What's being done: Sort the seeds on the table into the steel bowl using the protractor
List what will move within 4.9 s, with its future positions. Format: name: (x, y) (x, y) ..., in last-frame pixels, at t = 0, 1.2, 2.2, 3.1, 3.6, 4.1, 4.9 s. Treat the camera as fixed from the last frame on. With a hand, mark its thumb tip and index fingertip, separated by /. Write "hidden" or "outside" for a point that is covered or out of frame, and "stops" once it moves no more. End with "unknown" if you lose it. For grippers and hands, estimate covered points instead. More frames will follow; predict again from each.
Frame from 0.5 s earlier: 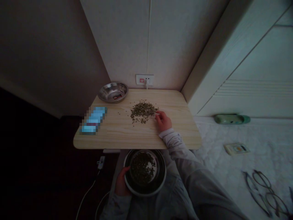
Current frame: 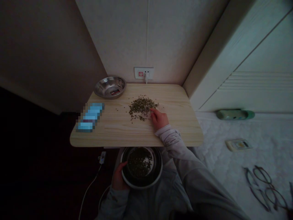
clear plastic protractor: (147, 114) (145, 128) (146, 137) (142, 129) (142, 131) (141, 132) (135, 127)
small steel bowl with seeds: (141, 163) (138, 162) (142, 161) (134, 161) stops
left hand: (130, 162)/(130, 163) (125, 163)/(126, 161) (129, 162)/(130, 159) (121, 163)/(123, 161) stops
right hand: (152, 114)/(149, 110) (153, 127)/(149, 122) (153, 136)/(149, 132) (148, 130)/(145, 125) (148, 130)/(145, 126) (147, 131)/(143, 128) (142, 126)/(142, 125)

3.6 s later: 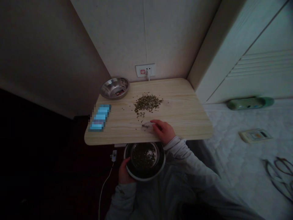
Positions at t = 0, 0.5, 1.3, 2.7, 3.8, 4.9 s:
clear plastic protractor: (148, 127) (148, 128) (141, 123) (148, 123) (156, 121) (153, 125)
left hand: (132, 158)/(133, 156) (134, 159)/(136, 157) (132, 158)/(134, 156) (129, 159)/(130, 158) (137, 157)/(139, 154) (137, 156)/(140, 154)
right hand: (154, 126)/(150, 122) (153, 127)/(149, 124) (148, 123)/(148, 121) (154, 122)/(154, 120) (163, 118)/(161, 118) (158, 123)/(157, 121)

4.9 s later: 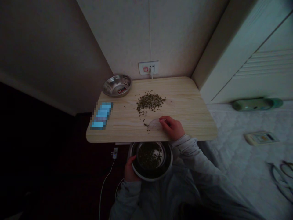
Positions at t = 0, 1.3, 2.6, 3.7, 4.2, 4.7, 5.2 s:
clear plastic protractor: (155, 124) (153, 128) (155, 128) (157, 125) (153, 130) (151, 135) (156, 126)
right hand: (161, 122)/(159, 121) (159, 125)/(158, 124) (160, 124)/(159, 125) (163, 121)/(163, 122) (158, 127)/(158, 127) (155, 132)/(157, 131) (160, 125)/(161, 126)

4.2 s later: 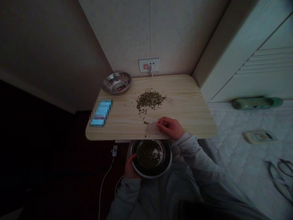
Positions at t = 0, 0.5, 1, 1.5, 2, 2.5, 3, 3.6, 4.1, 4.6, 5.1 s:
right hand: (158, 125)/(158, 125) (155, 130)/(157, 129) (160, 122)/(161, 124) (155, 130)/(157, 131) (159, 132)/(162, 136) (163, 128)/(165, 131) (158, 126)/(161, 129) (155, 126)/(157, 127) (154, 124)/(156, 125) (159, 123)/(159, 123) (158, 128)/(158, 128)

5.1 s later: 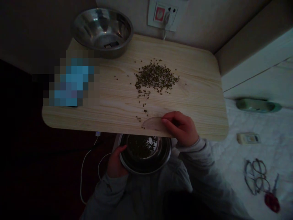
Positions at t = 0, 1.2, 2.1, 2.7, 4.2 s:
clear plastic protractor: (153, 124) (149, 121) (145, 116) (147, 117) (148, 119)
small steel bowl with seeds: (143, 144) (138, 146) (138, 147) stops
left hand: (128, 146)/(131, 142) (120, 148)/(124, 143) (121, 149)/(124, 145) stops
right hand: (164, 122)/(162, 122) (158, 120)/(156, 118) (155, 113)/(153, 111) (157, 115)/(155, 113) (158, 116)/(156, 116)

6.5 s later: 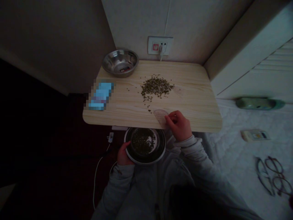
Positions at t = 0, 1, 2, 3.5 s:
clear plastic protractor: (161, 117) (157, 115) (154, 115) (160, 114)
right hand: (166, 117)/(168, 118) (164, 116)/(165, 117) (161, 114)/(160, 113) (166, 114)/(168, 116)

